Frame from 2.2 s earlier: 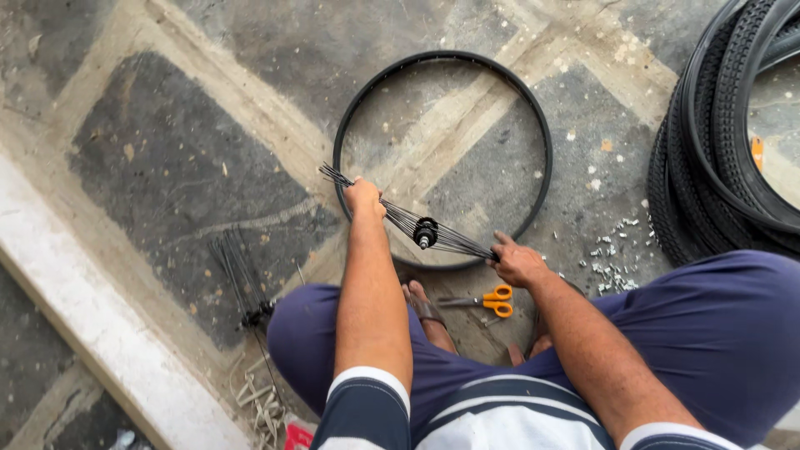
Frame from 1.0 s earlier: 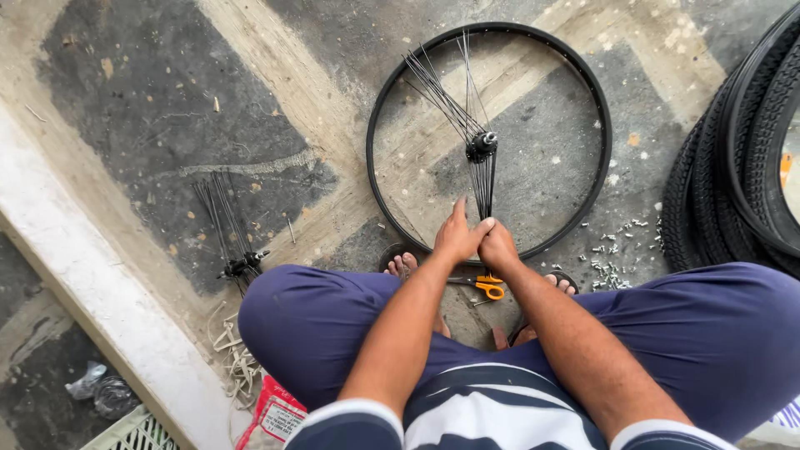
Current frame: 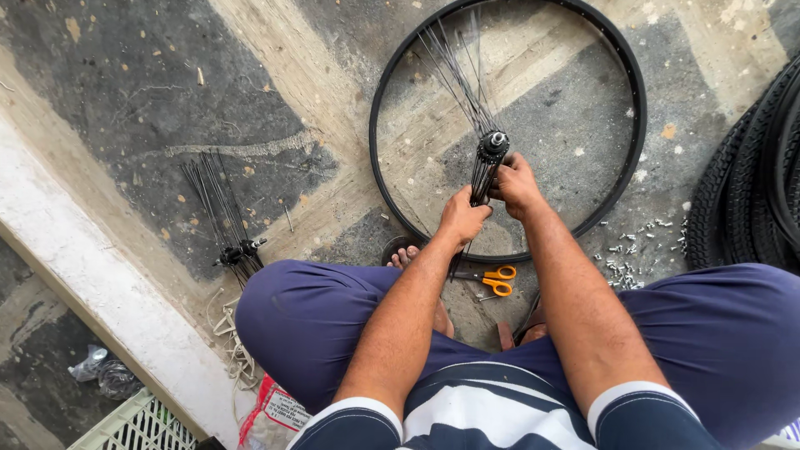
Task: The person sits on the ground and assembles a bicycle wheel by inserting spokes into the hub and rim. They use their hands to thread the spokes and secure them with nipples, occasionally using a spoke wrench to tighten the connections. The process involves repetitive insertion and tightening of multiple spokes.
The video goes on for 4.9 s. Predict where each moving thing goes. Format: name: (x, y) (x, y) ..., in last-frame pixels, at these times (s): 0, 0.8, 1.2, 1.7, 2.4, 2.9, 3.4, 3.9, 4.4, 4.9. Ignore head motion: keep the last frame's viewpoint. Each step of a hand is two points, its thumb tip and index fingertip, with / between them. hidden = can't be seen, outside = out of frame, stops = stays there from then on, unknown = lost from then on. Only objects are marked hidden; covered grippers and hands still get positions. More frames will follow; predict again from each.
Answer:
black hub with spokes: (492, 148) (484, 145) (494, 141) (502, 143) (510, 139) (505, 140) stops
left hand: (489, 208)/(482, 201) (477, 199)/(469, 193) (480, 202)/(473, 182) (496, 204)/(487, 192) (515, 195)/(498, 185) (503, 190)/(498, 182) (501, 190)/(499, 184) (501, 191)/(485, 167) (489, 176)/(488, 174) (489, 178)/(483, 172)
right hand: (487, 159)/(490, 153) (523, 159)/(525, 145) (470, 173)/(467, 173) (512, 144)/(515, 144) (520, 160)/(524, 153) (515, 164)/(518, 158) (528, 169)/(538, 157) (517, 167)/(527, 150) (505, 165)/(501, 161) (499, 172)/(499, 164)

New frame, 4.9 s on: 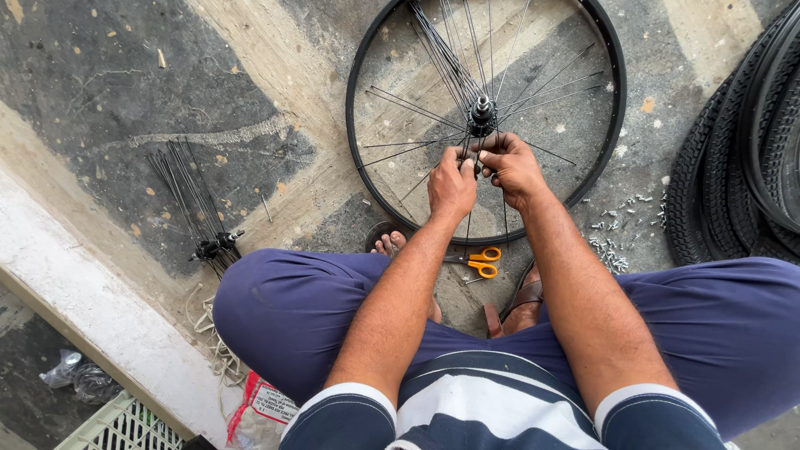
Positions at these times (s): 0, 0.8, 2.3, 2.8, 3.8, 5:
black hub with spokes: (481, 116) (484, 114) (475, 112) (465, 101) (468, 109) (457, 89)
black bicycle rim: (486, 109) (486, 109) (486, 109) (484, 96) (519, 174) (540, 169)
left hand: (470, 159)/(463, 153) (475, 159)/(466, 153) (510, 149)/(495, 156) (521, 160)/(473, 129) (523, 155)/(476, 125) (531, 160)/(484, 138)
right hand: (479, 152)/(480, 144) (479, 164)/(468, 132) (566, 158)/(591, 144) (603, 113)/(623, 117) (737, 118)/(709, 156) (769, 97)/(748, 129)

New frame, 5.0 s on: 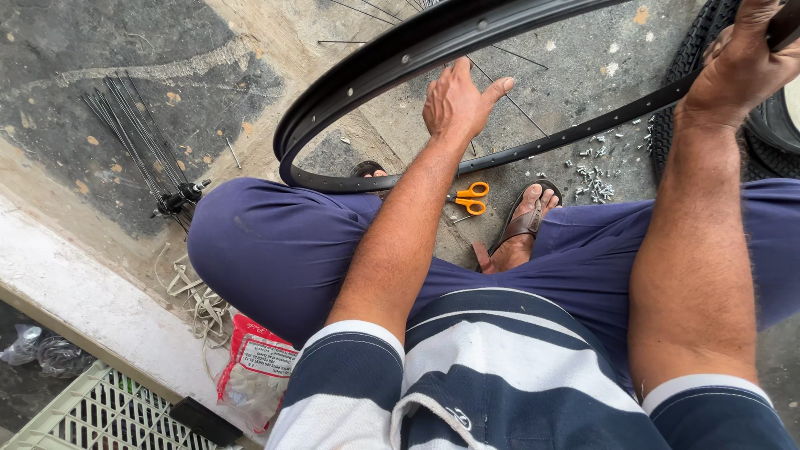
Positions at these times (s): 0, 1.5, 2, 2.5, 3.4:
left hand: (513, 83)/(463, 63) (511, 81)/(478, 82) (510, 78)/(470, 75) (510, 79)/(470, 75) (509, 81)/(465, 67)
right hand: outside/(737, 33) outside/(756, 36) outside/(756, 34) outside/(758, 27) outside/(757, 12)

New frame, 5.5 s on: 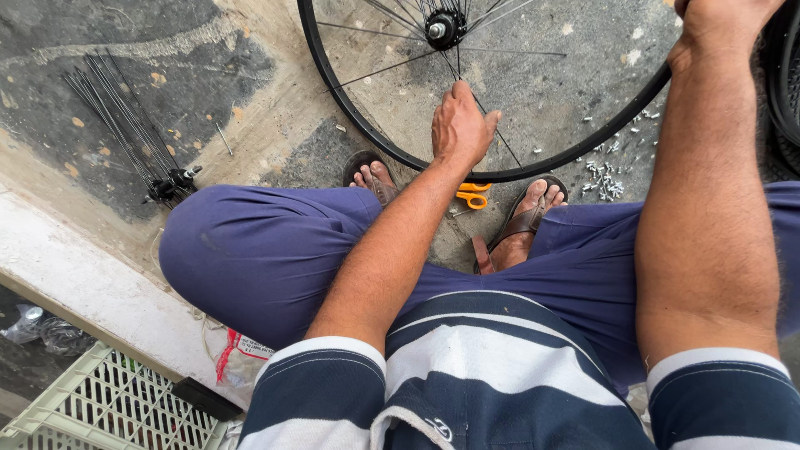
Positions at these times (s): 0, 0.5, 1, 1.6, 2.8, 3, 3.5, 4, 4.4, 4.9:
black hub with spokes: (444, 27) (440, 32) (434, 3) (432, 2) outside outside outside outside outside outside
black bicycle rim: hidden (475, 2) outside outside outside outside outside outside outside outside
small silver spoke nipple: hidden hidden hidden hidden hidden hidden hidden (631, 48) (591, 86) (578, 109)
left hand: (497, 114)/(465, 94) (510, 123)/(464, 85) (481, 128)/(502, 102) (464, 129)/(478, 100) (472, 97)/(483, 63) (470, 87)/(484, 64) (517, 67)/(526, 55) (538, 60)/(540, 37) (541, 55)/(537, 29) (519, 75)/(535, 52)

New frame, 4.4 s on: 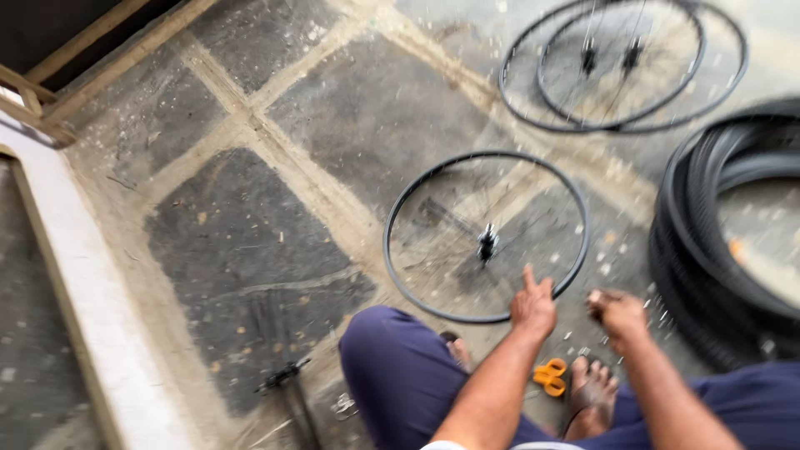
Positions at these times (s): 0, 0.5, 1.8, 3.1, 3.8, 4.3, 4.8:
black bicycle rim: (488, 236) (487, 234) (487, 234) (484, 234) (484, 234) (489, 228) (503, 219)
small silver spoke nipple: (592, 297) (594, 316) hidden hidden hidden hidden (600, 312)
left hand: (548, 279)/(541, 268) (541, 297)/(547, 283) (541, 298)/(544, 281) (534, 297)/(541, 277) (537, 296)/(540, 278) (555, 308)/(528, 290) (576, 303)/(564, 290)
right hand: (587, 285)/(585, 283) (584, 294)/(583, 289) (576, 276)/(568, 298) (570, 271)/(566, 293) (568, 271)/(567, 295) (585, 270)/(581, 278) (603, 304)/(598, 299)

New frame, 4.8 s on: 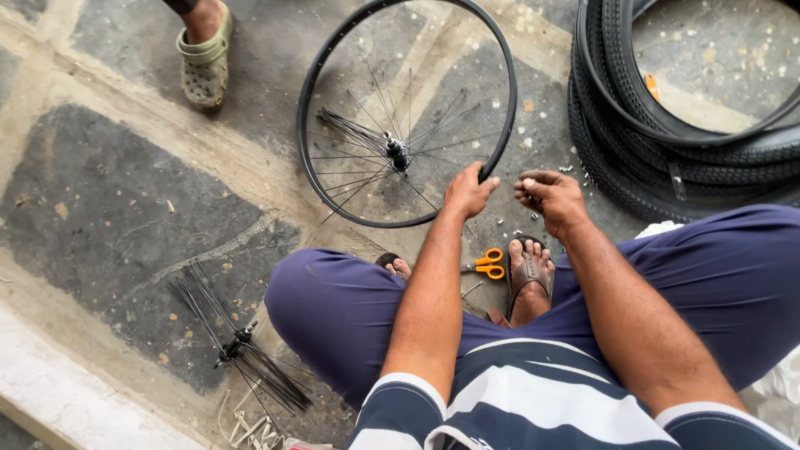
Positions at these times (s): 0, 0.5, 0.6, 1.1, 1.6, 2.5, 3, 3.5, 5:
black hub with spokes: (396, 154) (396, 156) (396, 155) (396, 156) (396, 156) (394, 148) (395, 153) (396, 155) (419, 154)
black bicycle rim: (408, 109) (408, 116) (408, 115) (407, 117) (408, 116) (406, 117) (408, 116) (408, 116) (427, 154)
small silver spoke nipple: (521, 185) (513, 189) (513, 188) (505, 186) (504, 186) (499, 177) (503, 184) (505, 185) hidden
left hand: (499, 181)/(487, 170) (495, 181)/(485, 172) (495, 180)/(485, 171) (493, 180)/(483, 172) (494, 180)/(483, 172) (493, 172)/(481, 163) (493, 178)/(481, 168) (492, 180)/(482, 172) (429, 170)/(421, 177)
right hand: (523, 176)/(518, 172) (517, 181)/(518, 179) (517, 182)/(517, 181) (507, 187)/(506, 180) (508, 186)/(509, 180) (500, 164)/(495, 186) (504, 168)/(503, 190) (506, 172)/(506, 191) (510, 191)/(518, 192)

